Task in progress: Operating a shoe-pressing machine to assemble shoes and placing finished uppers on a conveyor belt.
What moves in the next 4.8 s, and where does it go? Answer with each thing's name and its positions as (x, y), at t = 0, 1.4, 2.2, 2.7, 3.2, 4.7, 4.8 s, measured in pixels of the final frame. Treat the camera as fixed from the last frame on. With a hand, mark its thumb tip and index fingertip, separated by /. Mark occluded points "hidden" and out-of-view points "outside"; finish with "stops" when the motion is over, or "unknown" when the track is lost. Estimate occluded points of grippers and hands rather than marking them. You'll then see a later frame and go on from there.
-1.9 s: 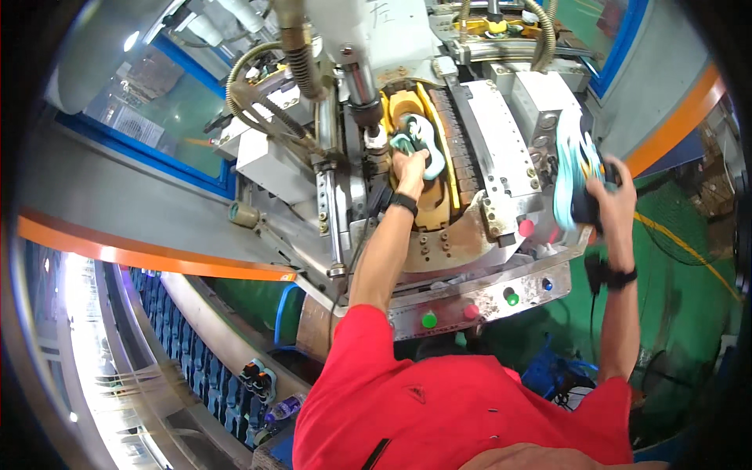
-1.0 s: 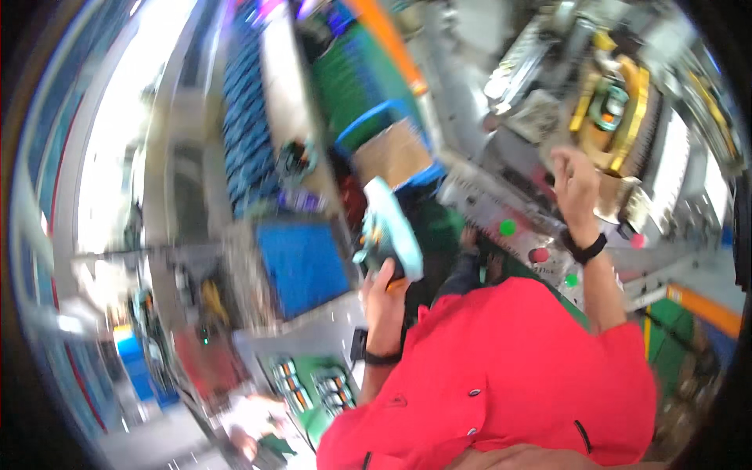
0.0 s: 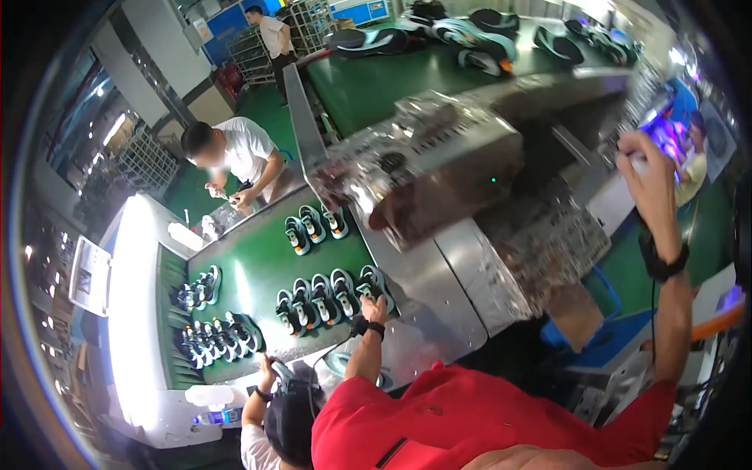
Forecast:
black and turquoise sneaker: (374, 288) hidden hidden hidden hidden (358, 272) (358, 272)
black and turquoise sneaker: hidden (645, 347) outside outside outside hidden hidden
black and turquoise sneaker: hidden hidden outside outside (652, 455) (387, 279) (369, 256)
left hand: (383, 298)/(371, 297) (572, 356)/(591, 351) outside outside/(617, 465) (620, 428)/(622, 418) (389, 295)/(385, 294) (390, 280)/(384, 282)
right hand: (622, 156)/(624, 137) (666, 376)/(690, 326) outside unknown

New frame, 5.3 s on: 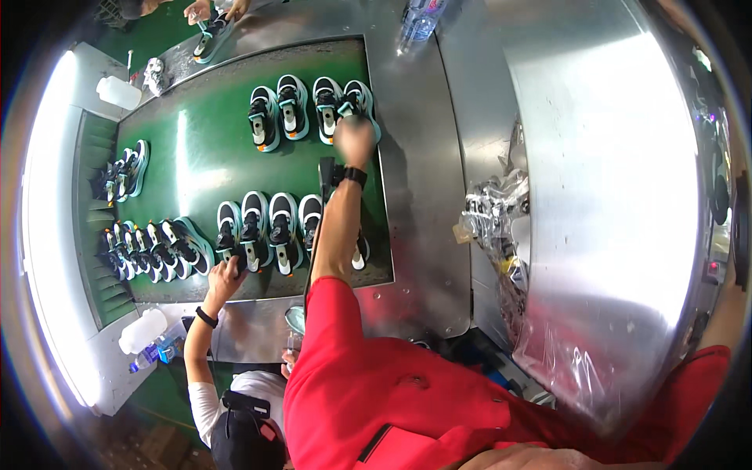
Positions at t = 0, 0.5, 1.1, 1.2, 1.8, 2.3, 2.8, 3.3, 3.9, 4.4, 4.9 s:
black and turquoise sneaker: (358, 108) (374, 142) hidden hidden hidden hidden hidden hidden hidden hidden hidden
black and turquoise sneaker: hidden hidden (601, 416) (596, 415) (527, 430) (544, 408) (549, 430) (518, 456) (516, 463) (516, 466) (522, 456)
left hand: (368, 122)/(347, 119) (369, 250)/(347, 239) (558, 432)/(584, 385) (550, 427)/(581, 397) (518, 451)/(527, 435) (528, 432)/(533, 416) (530, 443)/(542, 435) (517, 459)/(508, 455) (516, 467)/(512, 460) outside/(512, 463) (505, 469)/(528, 449)

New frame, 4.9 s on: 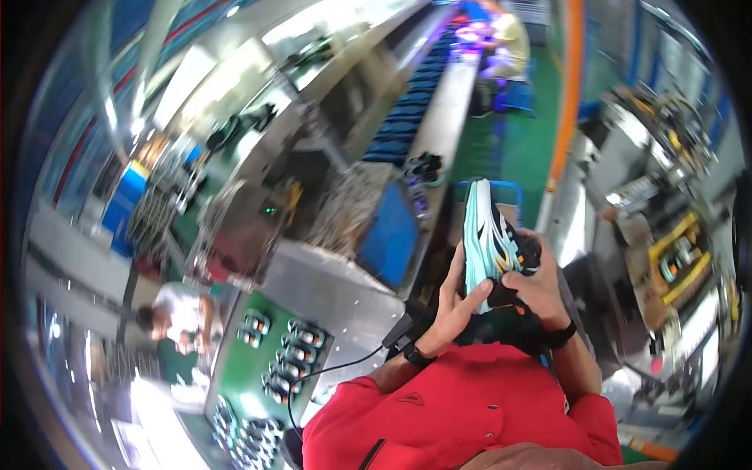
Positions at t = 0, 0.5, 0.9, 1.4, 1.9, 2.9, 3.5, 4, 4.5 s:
black and turquoise sneaker: (493, 247) (347, 190) stops
black and turquoise sneaker: hidden (259, 121) (259, 121) (256, 121) (257, 120) (623, 307) (668, 400) (666, 280) (662, 255)
black and turquoise sneaker: hidden hidden hidden hidden hidden (686, 296) (673, 266) (643, 241) (510, 255)
left hand: (491, 282)/(469, 240) (354, 268)/(360, 256) (340, 251)/(347, 242) (319, 268)/(326, 261) (316, 276)/(323, 268) (615, 293)/(619, 278) (661, 280)/(660, 257) (595, 260)/(598, 259) (477, 299)/(482, 289)
right hand: (500, 275)/(513, 230) (357, 192)/(350, 165) (348, 177)/(340, 157) (269, 124)/(262, 126) (259, 120)/(253, 118) (623, 333)/(632, 315) (658, 415)/(668, 420) (677, 269)/(683, 279) (588, 287)/(588, 284)

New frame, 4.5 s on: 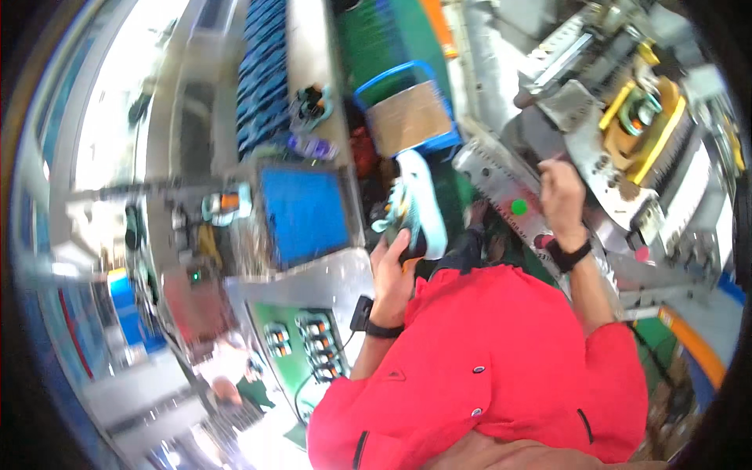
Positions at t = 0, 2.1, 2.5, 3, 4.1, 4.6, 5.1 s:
black and turquoise sneaker: (411, 208) (315, 331) stops
black and turquoise sneaker: hidden (132, 297) (293, 280) (657, 316) (666, 155) (670, 160) (670, 160)
black and turquoise sneaker: hidden hidden hidden (706, 261) (586, 187) (429, 254) (370, 326)
left hand: (412, 248)/(411, 234) (291, 301)/(295, 282) (314, 309)/(302, 246) (659, 277)/(657, 237) (525, 216)/(528, 186) (422, 280)/(420, 266) (383, 324)/(385, 316)
right hand: (548, 170)/(547, 166) (134, 283)/(118, 286) (287, 335)/(283, 278) (647, 338)/(666, 327) (672, 141)/(678, 148) (564, 208)/(565, 197) (535, 178)/(533, 167)

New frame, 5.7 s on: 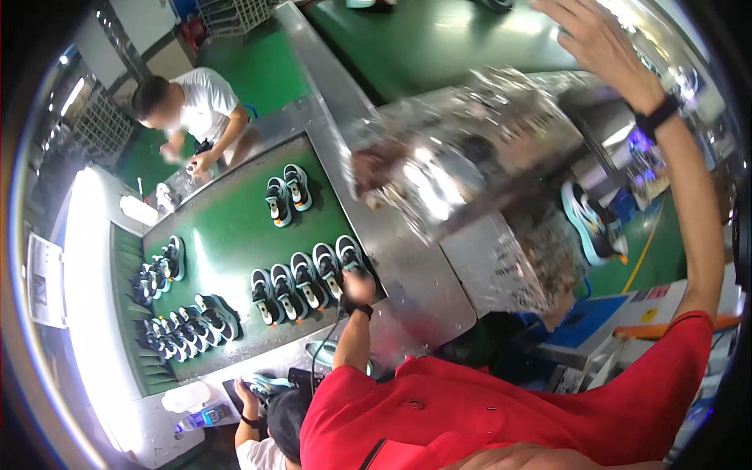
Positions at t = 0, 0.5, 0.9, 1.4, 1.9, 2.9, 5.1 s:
black and turquoise sneaker: hidden hidden (571, 4) (622, 427) outside (584, 456) hidden
black and turquoise sneaker: hidden hidden hidden hidden outside (610, 430) (350, 280)
left hand: (365, 276)/(344, 270) (372, 271)/(349, 269) (393, 279)/(374, 262) (611, 427)/(622, 410) outside (604, 427)/(603, 417) (410, 292)/(414, 282)
right hand: (568, 39)/(542, 7) outside (595, 46)/(610, 21) (610, 447)/(627, 438) outside (592, 457)/(590, 461) outside

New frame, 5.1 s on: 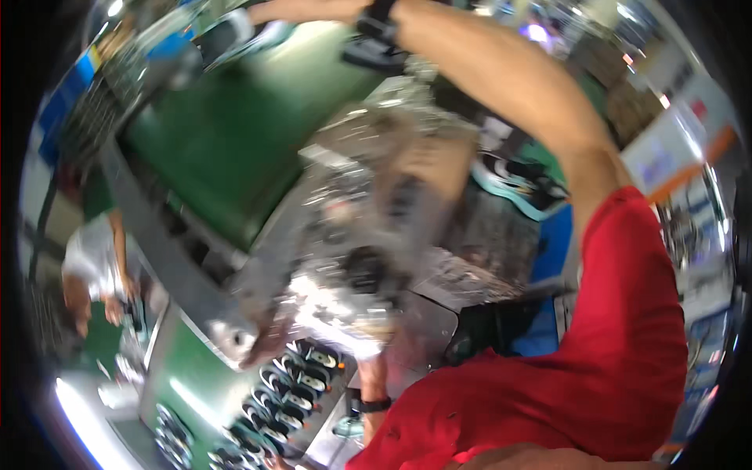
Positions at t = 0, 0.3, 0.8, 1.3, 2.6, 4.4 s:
black and turquoise sneaker: (235, 38) (604, 143) (656, 384) (628, 440) (643, 366) hidden
black and turquoise sneaker: hidden hidden hidden (631, 382) (585, 349) (337, 365)
left hand: (378, 329)/(376, 316) (488, 314)/(529, 282) (640, 360)/(637, 361) (627, 391)/(628, 378) (583, 360)/(580, 354) (342, 359)/(320, 365)
right hand: (245, 12)/outside (672, 115)/(659, 82) (645, 401)/(648, 380) (617, 445)/(618, 448) (599, 367)/(602, 364) (405, 44)/(418, 17)

